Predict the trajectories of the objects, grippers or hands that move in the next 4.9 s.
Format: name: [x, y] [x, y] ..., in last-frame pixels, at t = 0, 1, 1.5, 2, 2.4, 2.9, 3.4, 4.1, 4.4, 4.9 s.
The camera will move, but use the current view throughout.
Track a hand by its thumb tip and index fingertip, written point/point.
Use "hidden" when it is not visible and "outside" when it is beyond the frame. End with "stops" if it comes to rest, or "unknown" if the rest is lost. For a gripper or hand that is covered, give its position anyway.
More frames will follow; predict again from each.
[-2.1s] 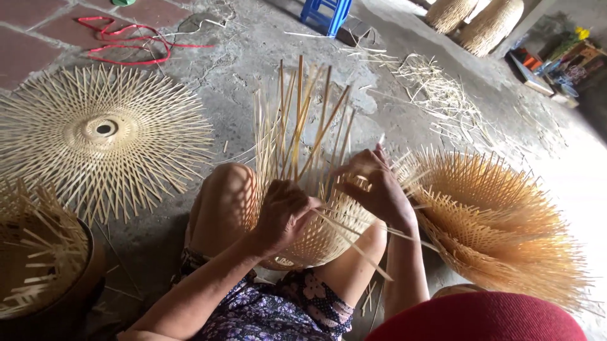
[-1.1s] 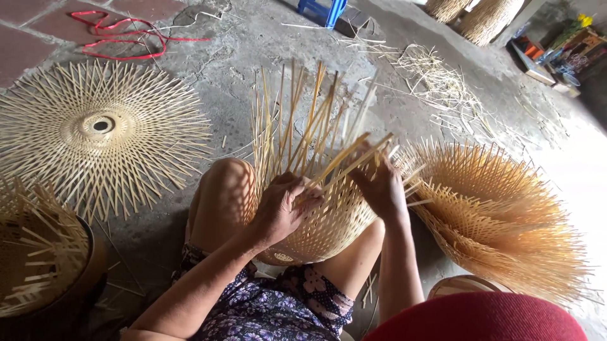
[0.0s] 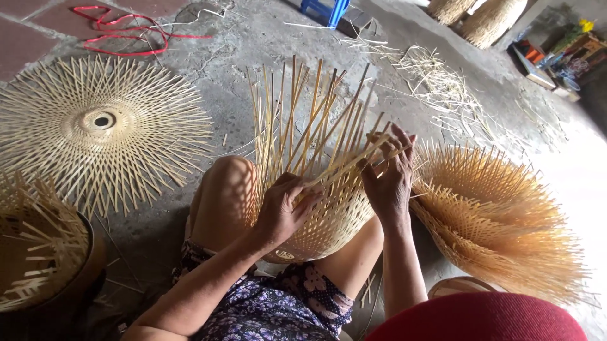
left hand: [321, 198]/[317, 183] [323, 200]/[323, 203] [324, 201]/[323, 204] [323, 196]/[322, 192] [321, 196]/[317, 192] [320, 195]/[318, 194] [320, 198]/[320, 199] [319, 191]/[317, 190] [321, 192]/[315, 191] [297, 163]/[290, 145]
right hand: [357, 154]/[367, 141] [341, 174]/[350, 161] [335, 181]/[338, 171] [337, 190]/[342, 177] [348, 164]/[364, 152] [349, 165]/[355, 163] [328, 174]/[335, 163] [328, 175]/[334, 169] [346, 161]/[347, 153] [351, 150]/[352, 151]

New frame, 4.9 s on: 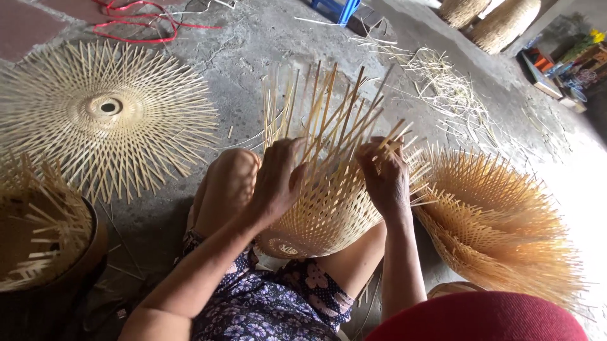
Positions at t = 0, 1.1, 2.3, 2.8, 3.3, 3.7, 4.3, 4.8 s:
left hand: [306, 164]/[301, 146] [326, 183]/[325, 180] [324, 190]/[323, 182] [330, 198]/[329, 184] [331, 198]/[336, 188] [331, 198]/[335, 195] [336, 199]/[335, 195] [331, 191]/[328, 181]
right hand: [360, 154]/[361, 154] [371, 161]/[369, 163] [374, 154]/[377, 152] [371, 155]/[389, 134] [360, 164]/[374, 140] [354, 166]/[362, 161] [346, 171]/[349, 168] [365, 160]/[368, 154]

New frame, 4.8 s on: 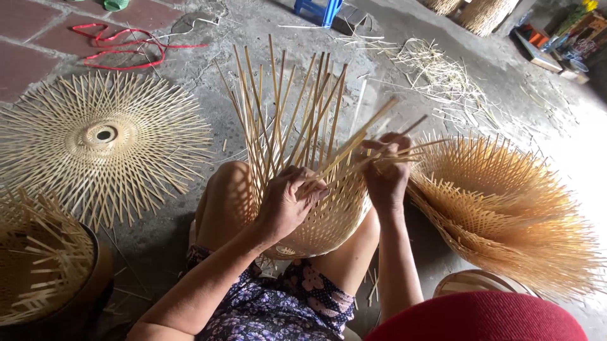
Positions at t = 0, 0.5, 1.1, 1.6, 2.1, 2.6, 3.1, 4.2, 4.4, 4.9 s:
left hand: [323, 192]/[317, 182] [319, 200]/[318, 181] [329, 186]/[321, 178] [328, 205]/[325, 192] [326, 199]/[328, 203] [324, 190]/[315, 184] [321, 193]/[322, 186] [322, 193]/[322, 197] [327, 194]/[327, 199] [324, 192]/[314, 183]
right hand: [354, 156]/[357, 150] [357, 158]/[362, 151] [350, 158]/[352, 156] [342, 164]/[349, 158] [330, 175]/[334, 166] [350, 174]/[355, 168] [351, 156]/[355, 156] [338, 168]/[343, 162] [328, 180]/[329, 167] [338, 183]/[342, 173]

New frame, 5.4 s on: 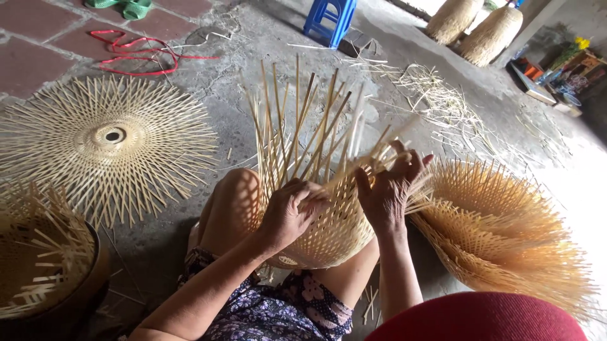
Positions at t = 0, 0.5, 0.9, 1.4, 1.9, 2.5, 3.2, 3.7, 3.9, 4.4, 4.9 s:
left hand: [327, 208]/[323, 193] [306, 188]/[301, 178] [326, 191]/[318, 174] [322, 211]/[314, 200] [323, 209]/[320, 203] [324, 210]/[323, 209] [322, 211]/[322, 197] [322, 207]/[319, 208] [323, 205]/[317, 203] [326, 205]/[316, 191] [322, 206]/[320, 196]
right hand: [354, 163]/[364, 159] [366, 171]/[367, 171] [372, 177]/[370, 184] [354, 181]/[357, 181] [360, 181]/[359, 181] [334, 197]/[342, 181] [357, 175]/[362, 170] [337, 183]/[352, 172] [336, 190]/[341, 179] [343, 194]/[349, 189] [351, 176]/[357, 169]

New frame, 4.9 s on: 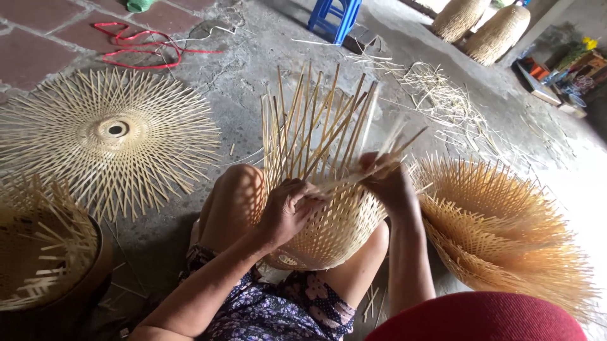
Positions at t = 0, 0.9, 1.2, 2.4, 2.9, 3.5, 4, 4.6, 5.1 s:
left hand: [324, 203]/[322, 193] [322, 203]/[321, 206] [324, 199]/[316, 191] [317, 197]/[310, 168] [313, 206]/[310, 186] [323, 195]/[324, 167] [328, 209]/[318, 198] [328, 211]/[325, 206] [331, 212]/[330, 207]
right hand: [353, 174]/[359, 167] [323, 183]/[334, 176] [341, 182]/[345, 176] [362, 171]/[363, 162] [365, 171]/[365, 168] [369, 170]/[371, 166] [372, 172]/[372, 157] [346, 180]/[352, 172] [342, 190]/[348, 181]

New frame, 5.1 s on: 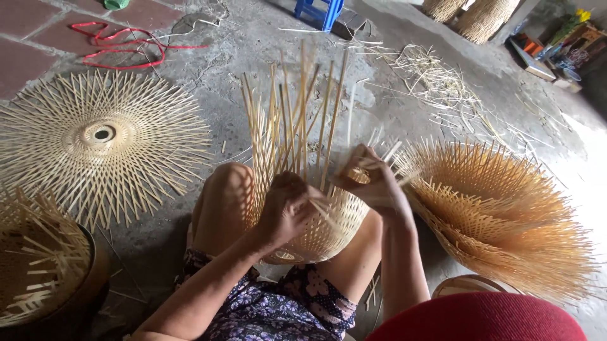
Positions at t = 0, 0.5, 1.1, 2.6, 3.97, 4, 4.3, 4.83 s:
left hand: [326, 207]/[324, 202] [326, 202]/[321, 193] [323, 205]/[319, 201] [318, 199]/[315, 194] [319, 196]/[315, 190] stops
right hand: [336, 184]/[341, 174] [355, 161]/[360, 156] [344, 166]/[351, 156] [350, 162]/[353, 149] [350, 163]/[353, 150] [350, 160]/[354, 147] [348, 155]/[356, 155] [342, 159]/[346, 152]

